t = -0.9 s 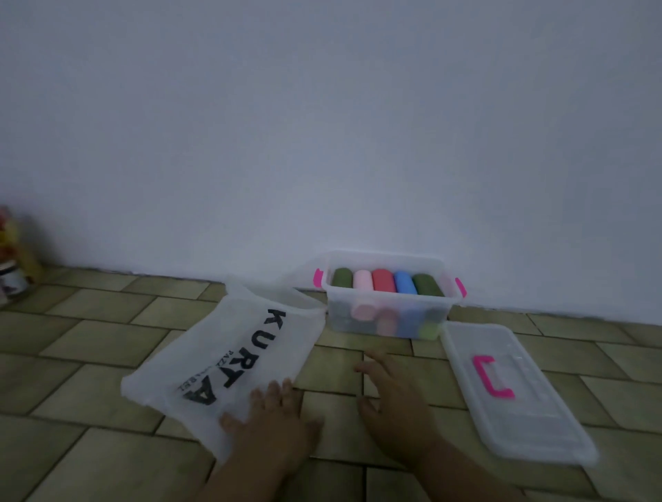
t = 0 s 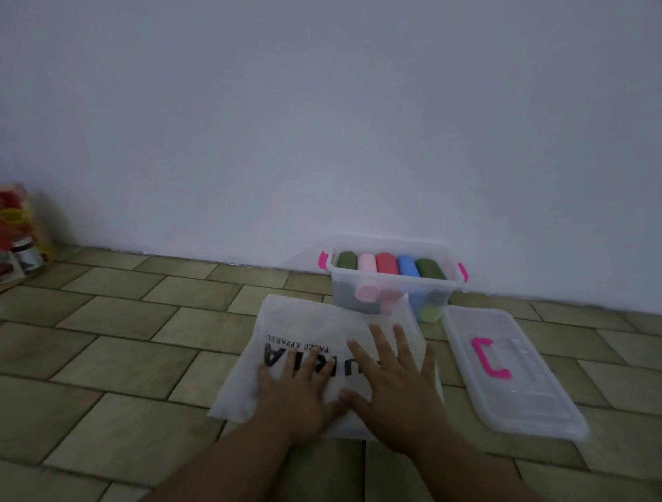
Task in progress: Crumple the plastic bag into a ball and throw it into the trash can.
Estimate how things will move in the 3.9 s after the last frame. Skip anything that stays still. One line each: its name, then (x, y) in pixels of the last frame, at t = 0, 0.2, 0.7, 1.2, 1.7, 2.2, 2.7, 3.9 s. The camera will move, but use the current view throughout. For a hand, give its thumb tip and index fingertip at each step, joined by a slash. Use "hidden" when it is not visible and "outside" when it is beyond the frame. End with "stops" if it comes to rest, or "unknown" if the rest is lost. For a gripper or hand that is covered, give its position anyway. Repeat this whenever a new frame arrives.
white plastic bag with black lettering: (331, 357) (332, 363) (335, 359) (385, 349) (375, 348) (406, 372) (272, 393) outside
left hand: (348, 396)/(332, 350) (347, 394)/(332, 348) (244, 385)/(225, 386) (415, 429)/(416, 399) (336, 307)/(298, 289) (404, 390)/(394, 358) (242, 405)/(215, 368) outside
right hand: (342, 387)/(354, 331) (380, 395)/(405, 357) (378, 398)/(404, 357) (427, 359)/(430, 335) (372, 396)/(367, 382) (405, 377)/(413, 350) (276, 397)/(284, 364) (84, 471)/(140, 409)

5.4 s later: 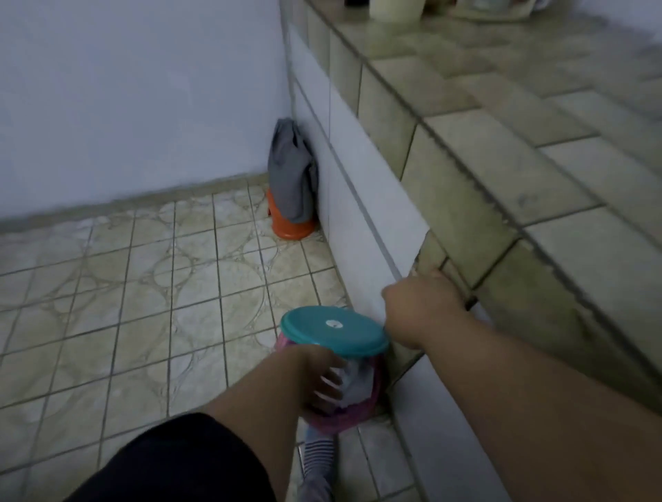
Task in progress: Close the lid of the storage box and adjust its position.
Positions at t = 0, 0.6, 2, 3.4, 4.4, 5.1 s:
left hand: (347, 362)/(347, 383) outside unknown
right hand: (392, 309)/(395, 306) outside unknown

